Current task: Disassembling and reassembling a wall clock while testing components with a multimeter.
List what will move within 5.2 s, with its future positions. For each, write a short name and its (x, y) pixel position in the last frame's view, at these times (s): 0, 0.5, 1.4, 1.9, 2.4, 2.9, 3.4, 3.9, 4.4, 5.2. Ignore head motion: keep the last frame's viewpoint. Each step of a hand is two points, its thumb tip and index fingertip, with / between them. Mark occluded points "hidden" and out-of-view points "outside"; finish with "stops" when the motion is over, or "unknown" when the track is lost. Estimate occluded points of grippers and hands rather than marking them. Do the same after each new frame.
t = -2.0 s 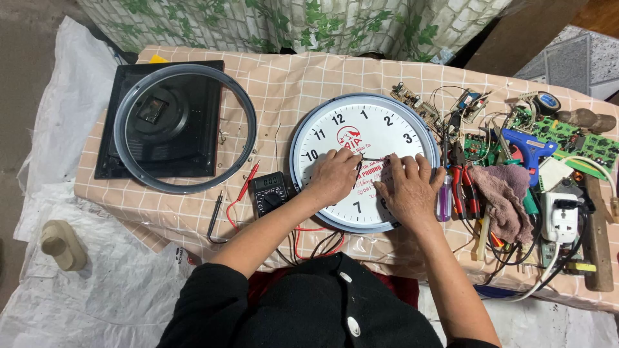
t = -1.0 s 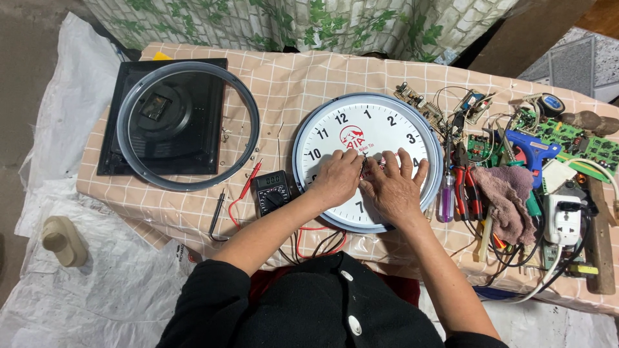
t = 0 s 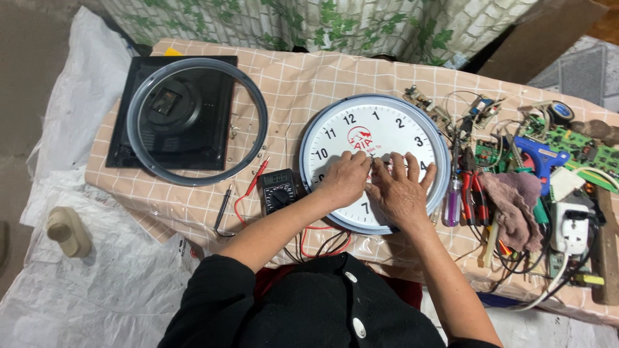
thin clock second hand: (286, 137) (286, 137) (286, 137) (286, 137) (286, 137) (286, 137) (290, 132) (294, 141) (301, 153) (346, 185)
left hand: (362, 178)/(366, 165) (363, 177)/(367, 163) (362, 173)/(369, 164) (275, 125)/(279, 113) (271, 153)/(276, 153) (293, 154)/(281, 147) (298, 141)/(287, 134) (290, 141)/(286, 146) (299, 153)/(301, 150) (340, 201)/(338, 202)
right hand: (368, 188)/(377, 164) (367, 187)/(378, 163) (368, 186)/(378, 164) (371, 189)/(379, 164) (367, 187)/(379, 162) (367, 187)/(382, 160) (367, 189)/(383, 161) (369, 190)/(384, 163) (370, 190)/(386, 159) (345, 188)/(346, 190)

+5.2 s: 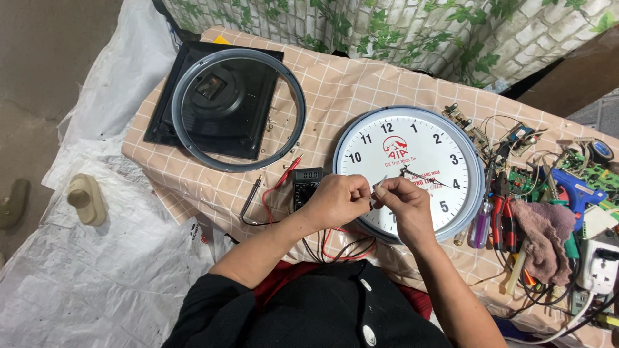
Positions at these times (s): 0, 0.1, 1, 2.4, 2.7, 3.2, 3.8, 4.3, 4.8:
thin clock second hand: (380, 185) (384, 183) (388, 186) (410, 175) (410, 174) (411, 175) (411, 178) (413, 185) hidden
left hand: (370, 200)/(368, 201) (372, 199)/(373, 199) (389, 202)/(388, 201) (387, 178)/(395, 162) (388, 177)/(399, 165) (386, 180)/(400, 170) (386, 179)/(403, 168) (386, 177)/(398, 168) (386, 178)/(405, 167)
right hand: (377, 188)/(377, 190) (382, 186)/(382, 191) (392, 212)/(395, 210) (417, 184)/(414, 181) (419, 184)/(417, 179) (420, 185)/(418, 180) (419, 185)/(416, 181) (432, 201)/(429, 195) (407, 189)/(409, 174)

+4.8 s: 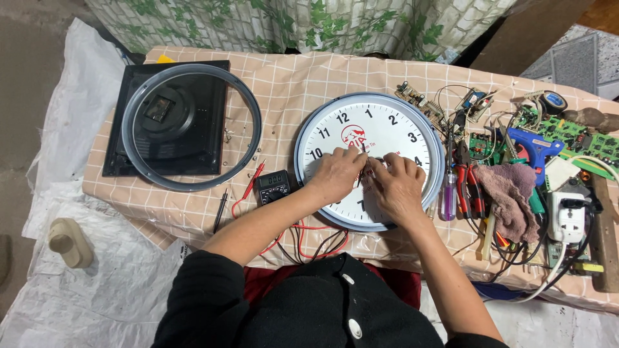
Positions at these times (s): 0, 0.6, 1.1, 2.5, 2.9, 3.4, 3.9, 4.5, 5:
tiny clock hand cap: hidden hidden hidden hidden (361, 184) (365, 195) (370, 201) (361, 204) (365, 189)
left hand: (350, 171)/(366, 157) (347, 171)/(358, 154) (269, 130)/(270, 131) (321, 152)/(323, 154) (354, 179)/(355, 187) (365, 191)/(362, 200) (366, 201)/(370, 209) (356, 205)/(362, 211) (359, 218)/(364, 203)
right hand: (371, 179)/(370, 163) (366, 179)/(369, 161) (378, 175)/(381, 166) (380, 179)/(378, 178) (369, 191)/(367, 187) (367, 197)/(369, 196) (373, 207)/(374, 204) (364, 207)/(363, 205) (364, 192)/(368, 192)

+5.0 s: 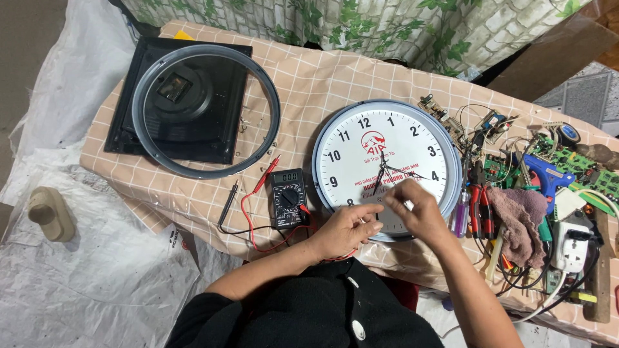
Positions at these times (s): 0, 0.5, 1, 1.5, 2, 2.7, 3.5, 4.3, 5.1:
tiny clock hand cap: (385, 196) (385, 159) (384, 158) (384, 158) (384, 158) (383, 160) hidden hidden hidden
left hand: (378, 225)/(382, 210) (367, 242)/(372, 230) (367, 243)/(371, 234) (365, 242)/(370, 234) (366, 242)/(369, 234) (363, 244)/(366, 234) (352, 236)/(350, 211) stops
right hand: (385, 199)/(388, 199) (388, 164)/(388, 162) (387, 164)/(386, 162) (387, 165)/(386, 163) (390, 160)/(387, 166) (391, 163)/(386, 166) (386, 158)/(386, 161) (392, 157)/(391, 163) (384, 162)/(385, 163)

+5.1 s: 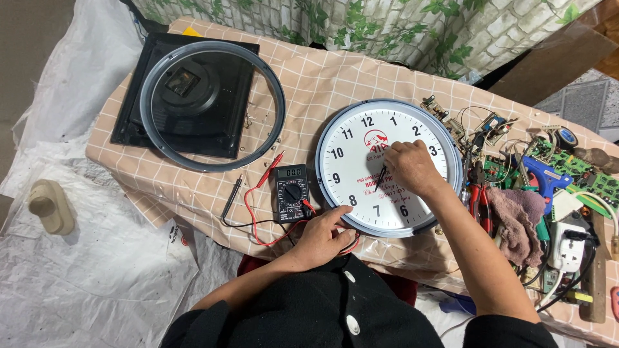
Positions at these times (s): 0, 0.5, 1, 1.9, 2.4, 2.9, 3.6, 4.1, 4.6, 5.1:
left hand: (353, 233)/(353, 208) (354, 233)/(352, 207) (353, 233)/(352, 207) (351, 234)/(351, 208) (352, 233)/(350, 208) (351, 234)/(351, 207) (352, 249)/(353, 222) (318, 193)/(317, 171) (318, 135)/(312, 122) (328, 143)/(327, 130)
right hand: (387, 161)/(388, 162) (387, 158)/(389, 162) (388, 159)/(390, 165) (386, 162)/(386, 163) (387, 159)/(388, 164) (380, 154)/(394, 163) (401, 239)/(420, 220) (399, 240)/(423, 220) stops

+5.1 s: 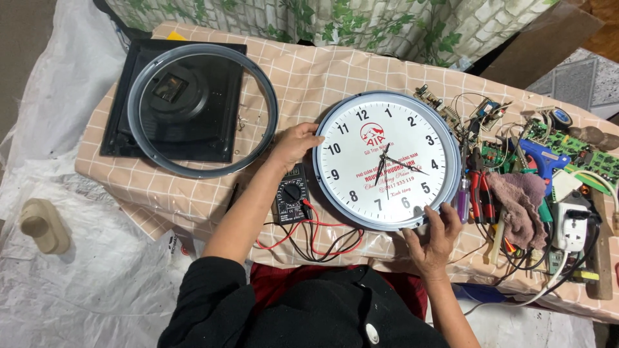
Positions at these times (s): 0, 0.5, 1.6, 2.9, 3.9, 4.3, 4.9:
right hand: (405, 229)/(428, 209) (408, 228)/(432, 206) (405, 223)/(432, 197) (387, 154)/(388, 163) (383, 149)/(389, 159) (379, 142)/(391, 157) (385, 153)/(385, 154)

